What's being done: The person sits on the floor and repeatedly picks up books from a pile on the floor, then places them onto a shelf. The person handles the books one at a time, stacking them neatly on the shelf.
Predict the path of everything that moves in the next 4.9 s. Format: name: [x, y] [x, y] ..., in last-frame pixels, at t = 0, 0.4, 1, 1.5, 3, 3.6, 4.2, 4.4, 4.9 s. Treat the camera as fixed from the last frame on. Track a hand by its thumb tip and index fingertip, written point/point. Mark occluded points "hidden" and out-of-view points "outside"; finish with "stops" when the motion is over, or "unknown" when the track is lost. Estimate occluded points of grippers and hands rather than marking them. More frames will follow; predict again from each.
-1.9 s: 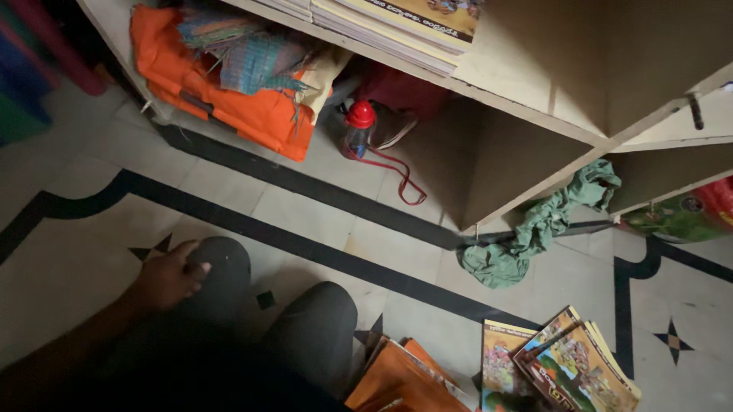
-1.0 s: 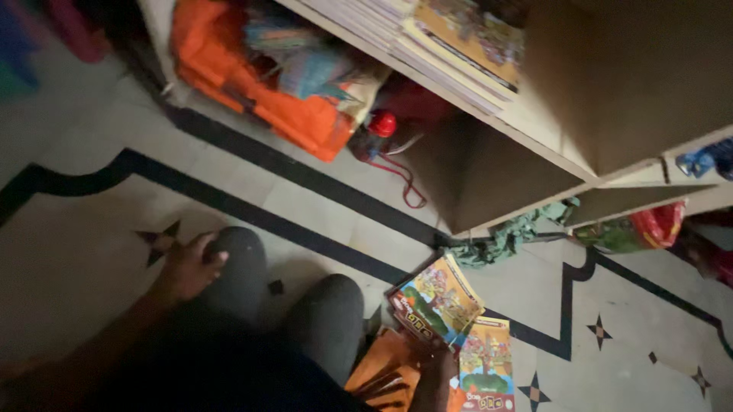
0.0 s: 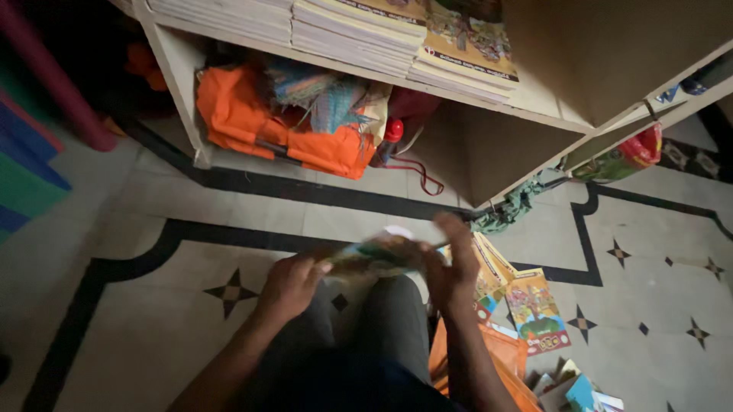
orange textbook with tree cover: [372, 254] [376, 192] [520, 66] [474, 27] [483, 19] [473, 25] stops
orange textbook with tree cover: hidden hidden hidden hidden hidden hidden [501, 281] [503, 284] [500, 324]
left hand: [325, 264]/[327, 251] [332, 215]/[335, 203] [431, 131]/[440, 95] [449, 38]/[445, 37] [437, 54]/[443, 51] [429, 56]/[436, 53] [421, 80]/[433, 64] [362, 172]/[359, 152] [305, 273]/[302, 257]
right hand: [425, 243]/[438, 221] [408, 263]/[408, 241] [532, 152]/[538, 134] [521, 54]/[515, 57] [510, 74]/[517, 65] [513, 221]/[520, 215] [469, 303]/[475, 317] [467, 304]/[471, 304] [532, 340]/[542, 343]

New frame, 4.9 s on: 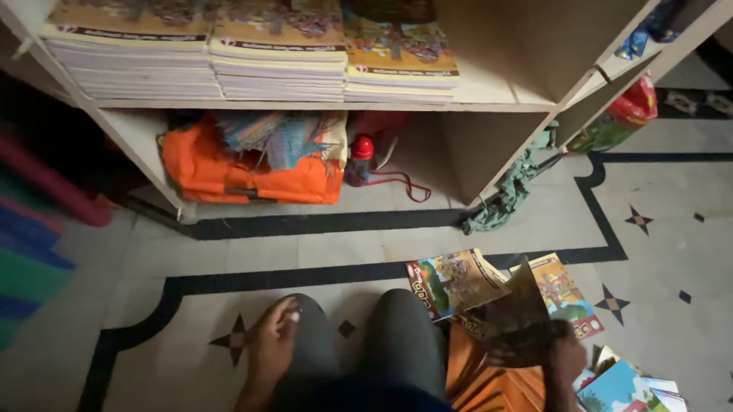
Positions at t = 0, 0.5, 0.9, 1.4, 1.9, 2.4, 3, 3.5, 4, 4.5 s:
orange textbook with tree cover: [510, 315] [356, 338] [333, 256] [370, 219] [446, 69] [396, 38] [389, 37] [386, 33] [387, 32] [395, 38]
left hand: [295, 315]/[290, 299] [339, 327]/[342, 304] [283, 273]/[290, 260] [313, 239]/[309, 206] [379, 154]/[382, 120] [353, 70]/[350, 67] [345, 81]/[347, 71] [342, 80]/[347, 71] [341, 76]/[344, 69] [290, 253]/[280, 239]
right hand: [544, 324]/[556, 325] [386, 322]/[369, 307] [416, 268]/[421, 241] [450, 274]/[427, 249] [489, 138]/[498, 109] [450, 48]/[455, 46] [439, 54]/[449, 57] [438, 60]/[442, 63] [439, 62]/[440, 68] [458, 251]/[471, 244]

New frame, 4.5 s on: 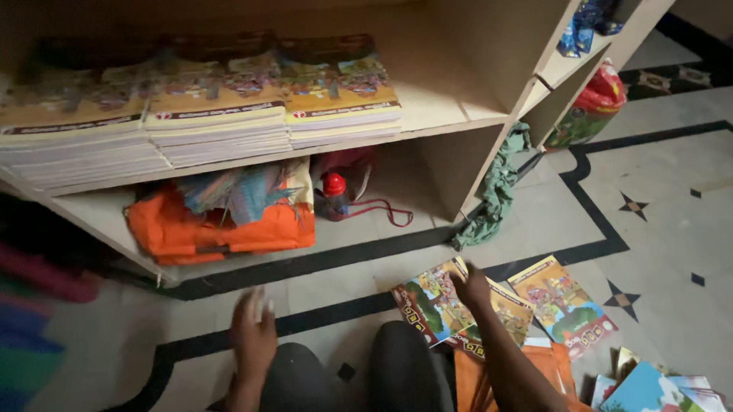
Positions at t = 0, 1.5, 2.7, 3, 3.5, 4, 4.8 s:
orange textbook with tree cover: [435, 301] [352, 318] [318, 322] [328, 291] [333, 243] [344, 131] [301, 74]
left hand: [269, 301]/[258, 288] [324, 328]/[325, 329] [312, 343]/[310, 341] [290, 334]/[292, 325] [311, 288]/[311, 267] [332, 196]/[319, 161] [286, 109]/[285, 111]
right hand: [448, 270]/[461, 260] [396, 278]/[388, 273] [388, 272]/[386, 257] [388, 294]/[399, 262] [412, 276]/[405, 259] [437, 169]/[433, 152] [392, 68]/[396, 73]

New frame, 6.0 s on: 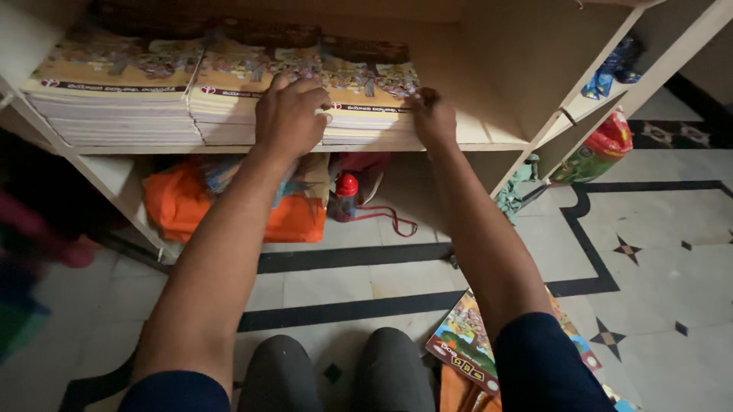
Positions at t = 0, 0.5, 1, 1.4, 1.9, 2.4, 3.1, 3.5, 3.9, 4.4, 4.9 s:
orange textbook with tree cover: [366, 76] [380, 107] [380, 107] [380, 107] [380, 107] [380, 107] hidden hidden hidden hidden hidden
orange textbook with tree cover: [467, 340] [467, 340] [466, 329] [469, 288] [360, 310] [384, 214] [388, 88] [369, 87] [366, 85] [371, 83] hidden
left hand: [327, 116]/[326, 104] [311, 125]/[318, 102] [330, 229]/[323, 202] [336, 364]/[320, 336] [312, 336]/[313, 313] [337, 254]/[330, 227] [312, 123]/[312, 86] [326, 129]/[322, 100] [325, 135]/[329, 110] [318, 131]/[324, 114] [328, 213]/[321, 183]
right hand: [412, 98]/[419, 94] [481, 240]/[480, 233] [485, 345]/[504, 337] [471, 318]/[473, 314] [400, 292]/[408, 273] [417, 270]/[429, 246] [425, 88]/[433, 80] [408, 95]/[420, 92] [404, 103]/[414, 109] [404, 107]/[407, 111] [452, 236]/[460, 227]

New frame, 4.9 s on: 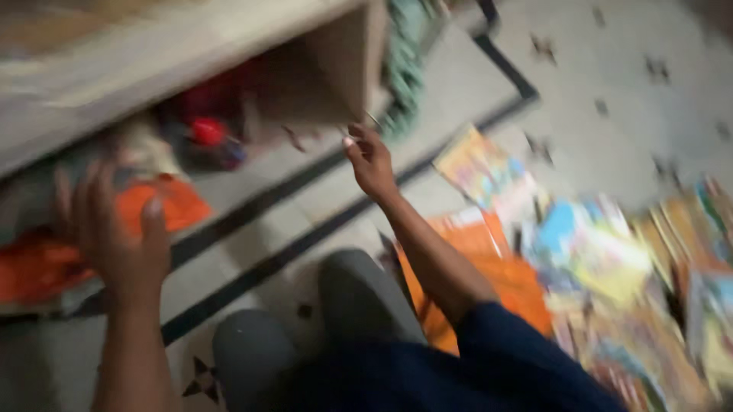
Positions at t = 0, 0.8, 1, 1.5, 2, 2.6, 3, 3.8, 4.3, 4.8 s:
orange textbook with tree cover: [486, 174] [491, 181] [488, 173] [338, 243] [190, 231] outside [55, 9] [52, 2] [48, 12] hidden
left hand: [160, 203]/[120, 173] [308, 296]/[292, 280] [310, 305]/[293, 290] [292, 296]/[258, 270] [188, 297]/[185, 274] [31, 148]/outside [35, 106]/[8, 83] [30, 109]/[16, 94] [33, 118]/[12, 107] [149, 248]/[111, 227]
right hand: [351, 142]/[358, 126] [489, 216]/[520, 223] [509, 204]/[518, 206] [410, 205]/[402, 199] [307, 268]/[300, 232] [196, 4]/outside [190, 12]/[174, 3] [177, 17]/[192, 16] [172, 26]/[185, 19] [368, 190]/[373, 174]

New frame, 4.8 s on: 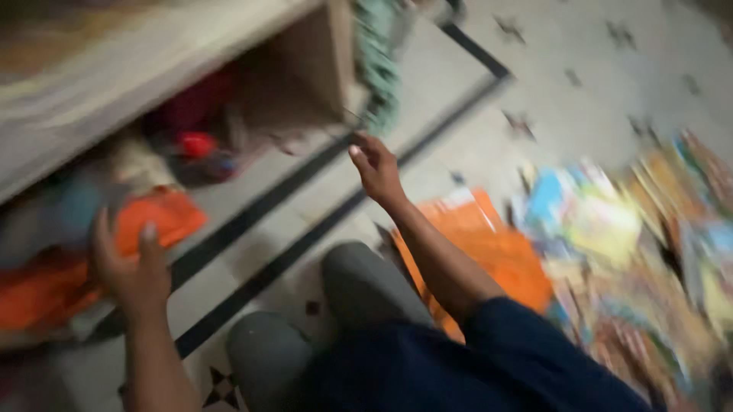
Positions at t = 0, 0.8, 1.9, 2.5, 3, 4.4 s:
blue and yellow picture book: [582, 215] [583, 196] [525, 171] stops
bunch of orange tree-cover textbooks: [641, 338] [641, 338] [645, 311] [489, 236] [434, 239] [434, 239]
bunch of orange tree-cover textbooks: hidden hidden hidden [595, 268] [595, 268] [613, 275]
left hand: [154, 227]/[113, 211] [261, 291]/[250, 295] [258, 307]/[253, 307] [260, 299]/[257, 300] [252, 297]/[248, 294] [264, 295]/[261, 293]
right hand: [358, 154]/[360, 139] [587, 233]/[627, 231] [578, 274]/[605, 257] [462, 267]/[459, 259] [553, 270]/[571, 268] [589, 303]/[584, 304]

